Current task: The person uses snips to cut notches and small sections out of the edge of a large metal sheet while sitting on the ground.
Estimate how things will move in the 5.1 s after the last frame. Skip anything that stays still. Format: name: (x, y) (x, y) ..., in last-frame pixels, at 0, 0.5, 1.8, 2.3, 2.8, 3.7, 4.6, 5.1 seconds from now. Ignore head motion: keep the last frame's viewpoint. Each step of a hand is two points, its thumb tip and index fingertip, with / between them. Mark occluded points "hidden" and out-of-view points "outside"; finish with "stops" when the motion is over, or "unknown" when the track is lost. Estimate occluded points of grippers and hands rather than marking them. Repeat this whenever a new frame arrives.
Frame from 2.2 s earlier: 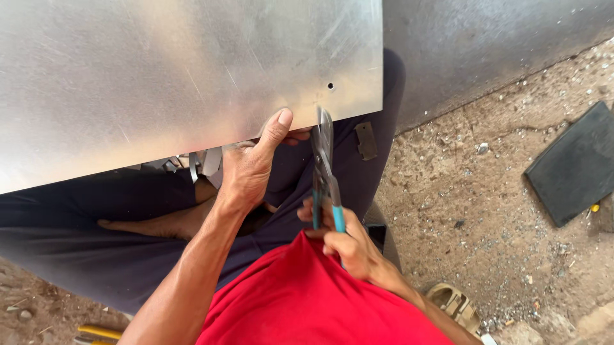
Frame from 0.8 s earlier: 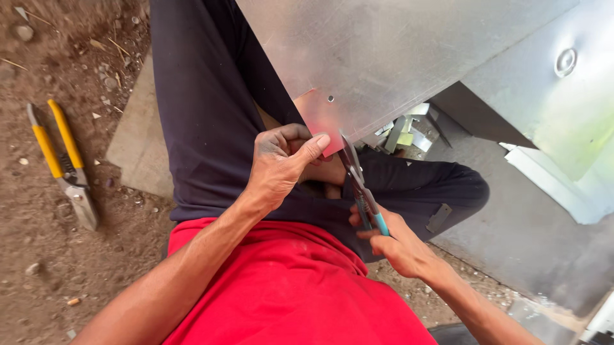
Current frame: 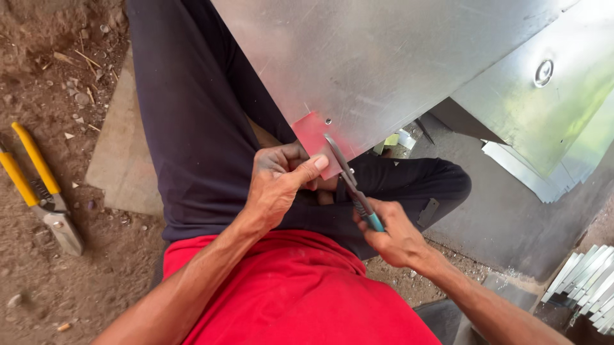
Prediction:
large metal sheet: (369, 62) (375, 51) (358, 5) outside (319, 17) (427, 119) (413, 123) (330, 50)
teal-handled snips: (354, 189) (357, 181) (374, 186) (338, 136) (340, 131) (409, 228) (416, 226) (407, 213)
narrow curled metal strip: hidden hidden hidden hidden hidden (524, 196) (524, 196) (426, 170)
left hand: (324, 157)/(324, 163) (334, 163)/(331, 173) (284, 127)/(289, 124) (234, 126)/(237, 101) (213, 73)/(223, 85) (460, 185)/(449, 183) (443, 197)/(439, 192) (336, 151)/(311, 121)
right hand: (368, 232)/(362, 223) (367, 219)/(362, 213) (390, 222)/(370, 201) (377, 173)/(351, 155) (379, 155)/(372, 151) (393, 264)/(393, 222) (401, 246)/(396, 243) (399, 249)/(399, 247)

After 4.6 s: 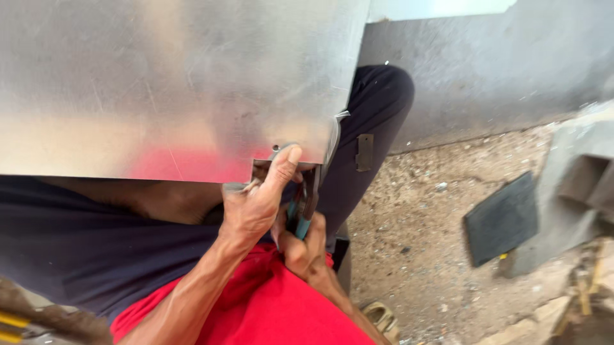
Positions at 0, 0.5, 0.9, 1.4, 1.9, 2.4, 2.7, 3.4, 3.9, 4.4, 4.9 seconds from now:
large metal sheet: (178, 86) outside outside outside outside outside outside outside outside outside outside
teal-handled snips: (307, 196) (309, 175) (237, 139) (225, 132) (177, 123) (190, 102) (158, 169) (175, 131) (170, 160) (174, 137) (151, 181)
narrow curled metal strip: (334, 137) (80, 209) outside outside hidden hidden hidden hidden hidden hidden hidden
left hand: (292, 157)/(292, 151) (45, 203)/outside outside/(11, 182) outside outside outside outside outside outside outside outside
right hand: (290, 234)/(286, 231) (304, 230)/(303, 227) (246, 192)/(239, 192) (232, 186)/(220, 163) (181, 184)/(178, 160) (195, 148)/(207, 137) (130, 259)/(129, 218) (175, 191)/(170, 161) (155, 239)/(145, 197) (168, 202)/(170, 173) (140, 243)/(129, 217)

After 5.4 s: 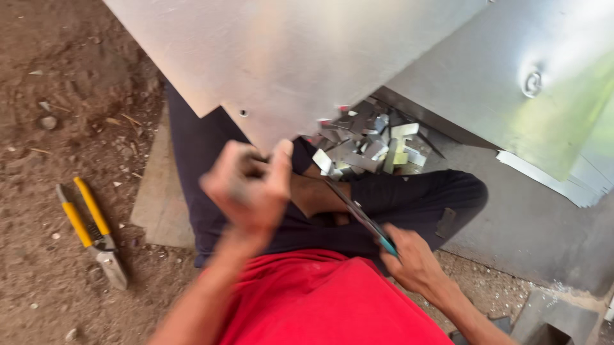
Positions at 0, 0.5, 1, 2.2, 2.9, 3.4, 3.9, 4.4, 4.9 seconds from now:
large metal sheet: (288, 58) (289, 24) outside outside (566, 24) (549, 41) (552, 79) (408, 62) (409, 60)
teal-handled snips: (365, 220) (391, 254) (415, 265) stops
left hand: (281, 146)/(265, 157) (335, 125)/(342, 103) (340, 126)/(332, 117) (189, 9)/outside (563, 271)/(544, 265) outside outside (349, 146)/(344, 161) (259, 98)/(251, 113)
right hand: (384, 250)/(386, 242) (389, 243)/(395, 230) (354, 149)/(354, 139) (351, 169)/(350, 163) (323, 215)/(319, 200) (366, 80)/(338, 93) (464, 216)/(453, 217) (446, 287)/(439, 283) (476, 210)/(457, 212)

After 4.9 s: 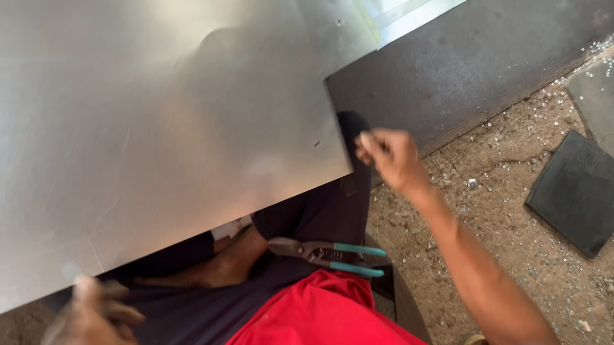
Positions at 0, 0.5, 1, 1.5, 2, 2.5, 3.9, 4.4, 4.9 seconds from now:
large metal sheet: (163, 125) (198, 97) (196, 101) (205, 110) (218, 107) (217, 109) (193, 169) (165, 188) (161, 201)
teal-handled snips: (326, 255) (326, 255) (326, 255) (326, 255) (326, 255) (326, 255) (386, 227) (311, 205) (298, 206)
small dark metal marking gauge: (348, 185) hidden hidden hidden (370, 143) (403, 151) (360, 156) stops
left hand: (104, 267)/(123, 270) (272, 163)/(309, 111) (275, 169)/(305, 118) (282, 162)/(309, 115) (286, 171)/(314, 115) (284, 159)/(314, 115) (248, 216)/(243, 211) (229, 252)/(224, 235) (200, 262)/(197, 244)
right hand: (361, 140)/(361, 147) (368, 157)/(371, 145) (361, 119)/(352, 122) (371, 176)/(366, 174) (366, 144)/(369, 135) (409, 137)/(399, 133) (403, 242)/(395, 228) (355, 233)/(328, 215) (339, 224)/(329, 216)

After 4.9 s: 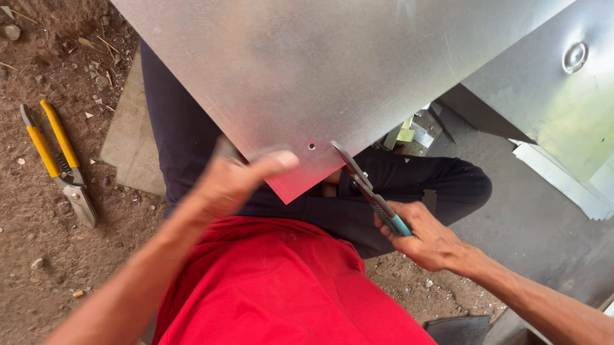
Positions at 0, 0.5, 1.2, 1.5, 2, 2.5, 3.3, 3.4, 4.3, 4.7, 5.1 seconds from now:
large metal sheet: (312, 72) (327, 57) (393, 94) (388, 86) (389, 75) (384, 60) (396, 43) (409, 36) (443, 28) (426, 33) (347, 43)
teal-handled snips: (372, 195) (399, 208) (389, 215) (394, 209) (406, 201) (411, 202) (383, 237) (398, 247) (425, 179) (397, 208) (393, 222)
left hand: (290, 161)/(286, 138) (358, 164)/(356, 161) (425, 170)/(423, 164) (413, 173)/(411, 166) (409, 176)/(408, 171) (401, 183)/(400, 180) (440, 156)/(438, 158) (432, 154)/(431, 155) (466, 148)/(463, 145) (462, 156)/(456, 156) (324, 125)/(322, 111)
right hand: (397, 242)/(385, 226) (401, 260)/(381, 236) (383, 255)/(373, 233) (386, 241)/(375, 223) (400, 216)/(386, 207) (404, 217)/(399, 210) (368, 263)/(361, 257) (378, 266)/(370, 257) (404, 208)/(399, 188) (376, 233)/(372, 223) (400, 260)/(384, 230)

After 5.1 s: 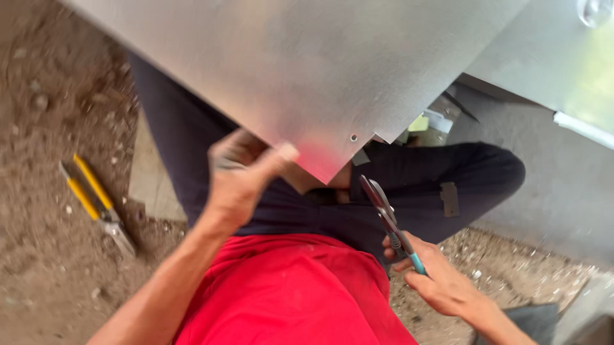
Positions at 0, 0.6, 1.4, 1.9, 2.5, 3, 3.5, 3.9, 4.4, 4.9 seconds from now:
large metal sheet: (302, 67) (276, 56) (264, 47) (269, 56) (240, 35) (341, 63) (326, 63) (322, 64) (341, 69) (346, 66)
teal-handled snips: (393, 230) (325, 196) (320, 196) (351, 223) (392, 237) (377, 207) (376, 207) (376, 209) (368, 204) (403, 206)
small rectangular metal offcut: hidden (246, 163) (248, 174) (259, 168) hidden hidden hidden hidden hidden hidden
left hand: (293, 154)/(290, 139) (257, 175)/(249, 134) (249, 193)/(254, 152) (250, 174)/(254, 157) (255, 164)/(258, 133) (397, 159)/(398, 153) (363, 144)/(363, 142) (368, 149)/(364, 148) (397, 150)/(396, 147) (390, 142)/(389, 141)
right hand: (404, 271)/(386, 239) (354, 245)/(328, 208) (346, 233)/(348, 228) (357, 266)/(355, 262) (366, 270)/(361, 262) (360, 251)/(348, 224) (364, 251)/(350, 229) (381, 255)/(369, 239) (342, 243)/(336, 209) (405, 244)/(393, 227)

